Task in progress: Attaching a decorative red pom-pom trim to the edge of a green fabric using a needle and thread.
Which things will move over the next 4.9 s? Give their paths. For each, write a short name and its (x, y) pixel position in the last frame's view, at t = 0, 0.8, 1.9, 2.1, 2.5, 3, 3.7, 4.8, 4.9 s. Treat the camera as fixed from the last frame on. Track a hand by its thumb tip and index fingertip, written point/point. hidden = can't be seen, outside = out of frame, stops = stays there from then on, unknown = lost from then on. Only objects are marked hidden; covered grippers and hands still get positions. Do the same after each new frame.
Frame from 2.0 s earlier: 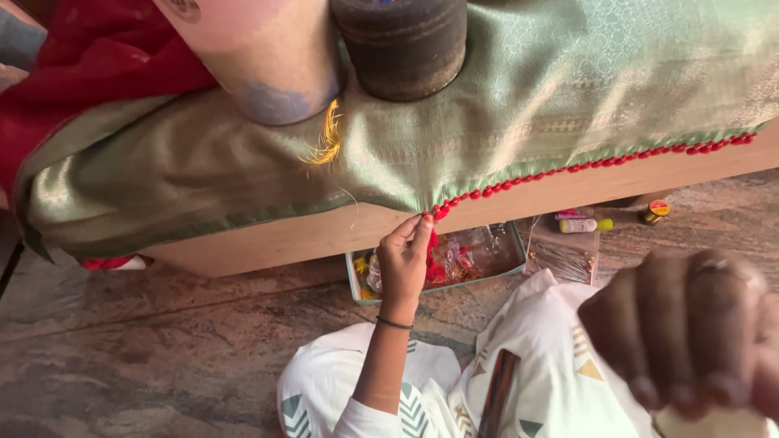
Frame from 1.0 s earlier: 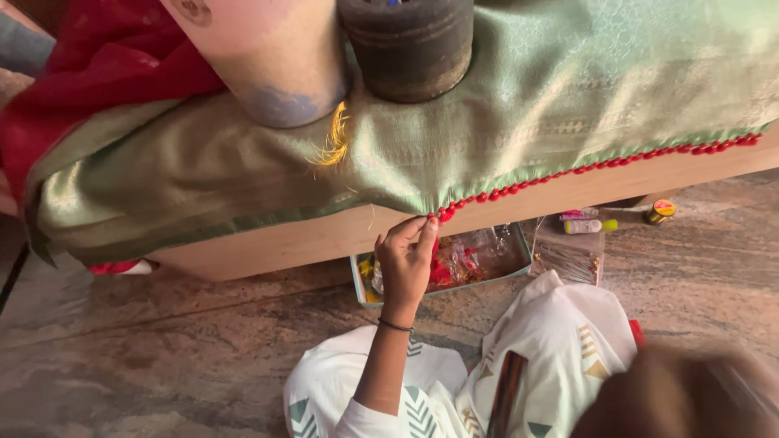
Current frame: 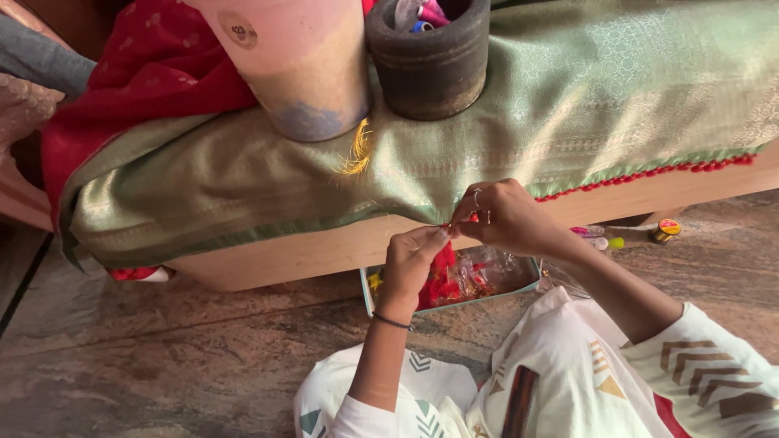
red thread bundle with needle: (444, 255) (441, 248) (429, 248) (424, 251) (431, 240) (440, 251) (433, 253) (450, 251) (456, 251)
left hand: (444, 235)/(455, 233) (445, 239)/(441, 238) (436, 233)/(435, 233) (435, 235)/(430, 232) (434, 233)/(432, 230) (435, 231)/(443, 229) (444, 235)/(440, 233) (445, 236)/(451, 234) (446, 235)/(449, 234)
right hand: (460, 229)/(453, 228) (425, 230)/(433, 226) (486, 234)/(459, 225) (413, 220)/(403, 216) (403, 222)/(405, 219) (448, 237)/(439, 225) (426, 217)/(416, 218) (453, 241)/(452, 236) (461, 239)/(456, 229)

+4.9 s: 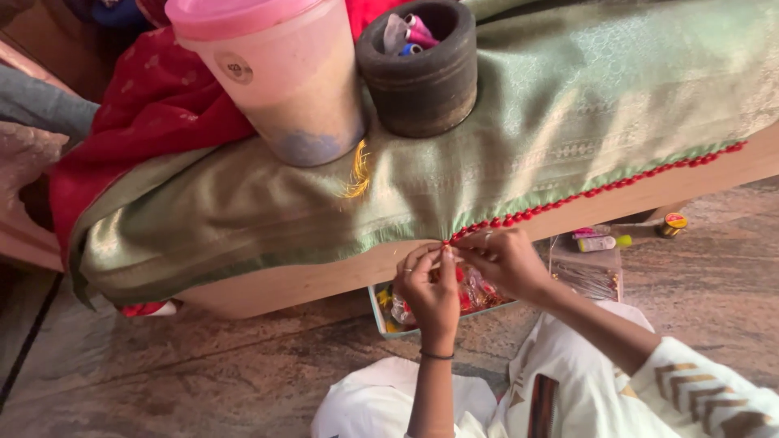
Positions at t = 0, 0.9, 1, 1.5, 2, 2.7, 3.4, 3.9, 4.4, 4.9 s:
red thread bundle with needle: (458, 268) (453, 266) (455, 266) (449, 260) (451, 260) (450, 258) (446, 258) (446, 253) (451, 251) (454, 249)
left hand: (447, 253)/(450, 251) (446, 252)/(446, 256) (449, 252)/(450, 254) (451, 253)/(455, 253) (445, 243)/(443, 232) (445, 242)/(441, 240) (440, 238)/(441, 242) (431, 235)/(429, 238) (445, 238)/(443, 234) (442, 238)/(437, 233)
right hand: (462, 256)/(457, 245) (459, 249)/(463, 247) (459, 238)/(462, 236) (457, 240)/(453, 240) (463, 235)/(454, 235) (456, 241)/(456, 236) (451, 246)/(452, 236) (457, 243)/(460, 243) (462, 228)/(457, 225) (452, 231)/(447, 225)

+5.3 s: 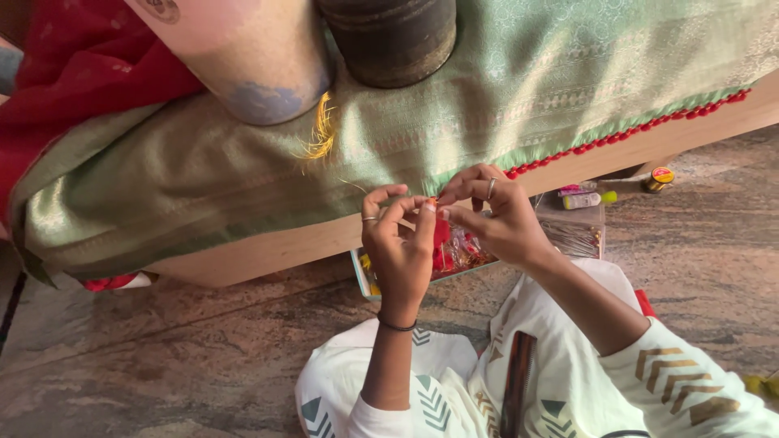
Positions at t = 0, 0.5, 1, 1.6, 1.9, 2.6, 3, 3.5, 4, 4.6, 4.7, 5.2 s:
black-handled scissors: (621, 436) (621, 436) (621, 436) (621, 436) (621, 436) (596, 412) (584, 286) (564, 285) (570, 285) (575, 282) (575, 284) (581, 244)
red thread bundle with needle: (441, 227) (443, 213) (442, 215) (436, 215) (420, 202) (415, 205) (414, 206) (416, 205) (417, 208) (419, 207) (419, 207) (431, 220)
left hand: (428, 206)/(427, 205) (408, 195)/(413, 214) (412, 179)/(415, 212) (422, 212)/(409, 186) (431, 201)/(409, 206) (400, 209)/(403, 208) (397, 210)/(400, 209) (401, 212)/(403, 213) (402, 214)/(403, 214) (396, 209)/(395, 198) (399, 211)/(398, 195) (413, 206)/(424, 200)
right hand: (446, 213)/(441, 204) (460, 186)/(462, 183) (445, 171)/(444, 173) (515, 289)/(510, 287) outside outside/(612, 416) (549, 334)/(561, 331) (537, 316)/(534, 322) (540, 315)/(550, 329) (567, 314)/(569, 323) (570, 315)/(576, 322) (580, 281)/(586, 273)

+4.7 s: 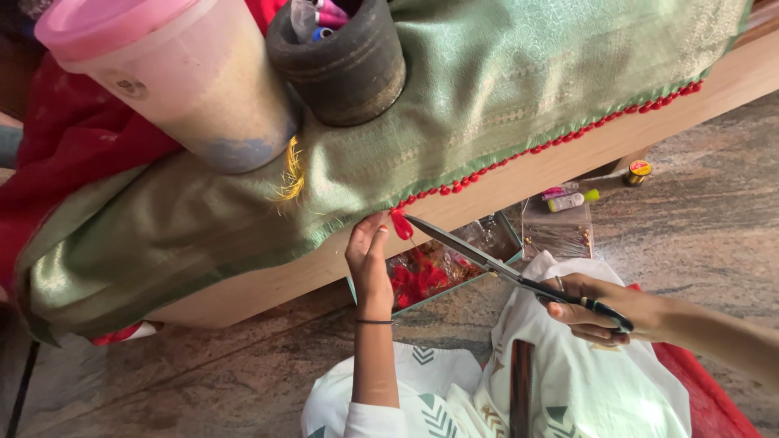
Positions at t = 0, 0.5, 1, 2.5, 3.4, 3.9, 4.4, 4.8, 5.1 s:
black-handled scissors: (517, 279) (530, 240) (528, 233) (505, 201) (537, 237) outside (588, 431) stops
red thread bundle with needle: (402, 225) (413, 234) (413, 243) (418, 250) (418, 258) (420, 262) (425, 271) (534, 312) (534, 312)
left hand: (383, 228)/(381, 213) (394, 223)/(404, 215) (401, 221)/(412, 219) (411, 232)/(423, 234) (401, 238)/(410, 231) (404, 242)/(415, 236) (404, 256)/(412, 248) (394, 273)/(392, 274) (394, 260)/(386, 273)
right hand: (551, 309)/(561, 316) (557, 276)/(565, 268) (558, 275)/(569, 251) (544, 242)/(546, 202) (560, 277)/(569, 254) outside (448, 295)/(453, 291) (549, 321)/(564, 328) (590, 323)/(603, 325)

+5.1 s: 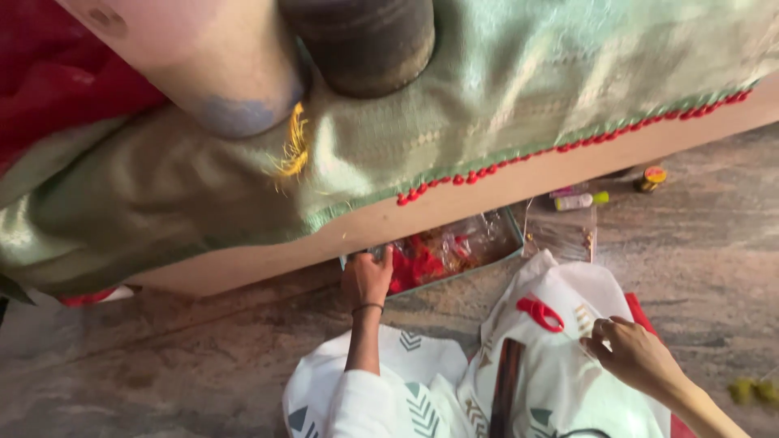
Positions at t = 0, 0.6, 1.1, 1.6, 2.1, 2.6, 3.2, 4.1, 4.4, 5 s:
red thread bundle with needle: (539, 314) (539, 314) (539, 314) (539, 314) (539, 314) (539, 314) (539, 314) (539, 314) (539, 314) (533, 334)
green silk fabric with red trim: (380, 136) (370, 143) (362, 153) (368, 150) (367, 150) (373, 148) (376, 150) (374, 153) (372, 147) (367, 159)
left hand: (389, 248)/(380, 262) (357, 205)/(369, 204) (396, 209)/(411, 219) (401, 216)/(400, 212) (389, 222)/(398, 215) (405, 222)/(405, 215) (413, 217)/(417, 214) (377, 224)/(406, 208) (377, 227)/(409, 208) (429, 217)/(434, 210)
right hand: (585, 337)/(598, 340) (624, 126)/(610, 134) (662, 109)/(657, 104) (654, 114)/(648, 112) (523, 170)/(508, 179) (431, 212)/(444, 206) (454, 198)/(450, 198) (504, 215)/(508, 205) (540, 225)/(539, 219) (574, 371)/(566, 372)

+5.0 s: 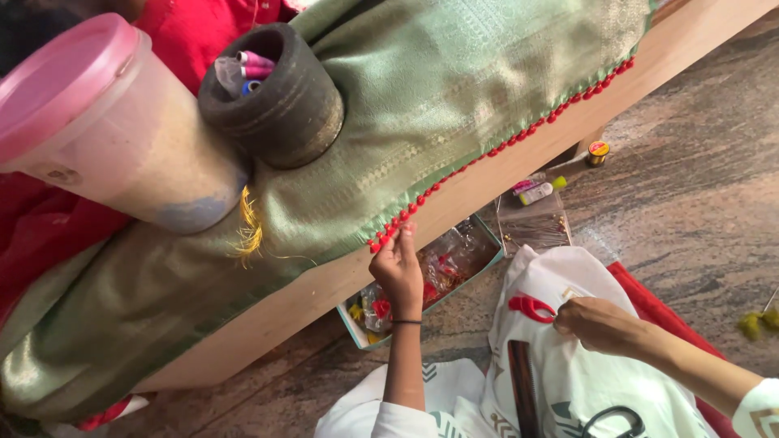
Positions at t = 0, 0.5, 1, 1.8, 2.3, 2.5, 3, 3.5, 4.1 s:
red thread bundle with needle: (533, 309) (529, 299) (407, 274) (400, 271) (402, 271) (402, 275) (395, 283) (389, 270) (378, 258)
green silk fabric with red trim: (335, 197) (336, 199) (339, 189) (339, 190) (338, 187) (341, 186) stops
left hand: (404, 232)/(407, 225) (367, 254)/(355, 242) (368, 254)/(369, 251) (370, 252)/(372, 247) (369, 251)/(374, 247) (368, 251)/(372, 249) (372, 248)/(375, 245) (372, 258)/(370, 246) (377, 247)/(385, 236)
right hand: (578, 330)/(572, 333) (543, 298)/(545, 298) (419, 268)/(413, 264) (394, 255)/(395, 257) (391, 257)/(391, 254) (391, 257)/(391, 254) (399, 243)/(399, 241) (379, 244)/(377, 235) (372, 224)/(370, 223)

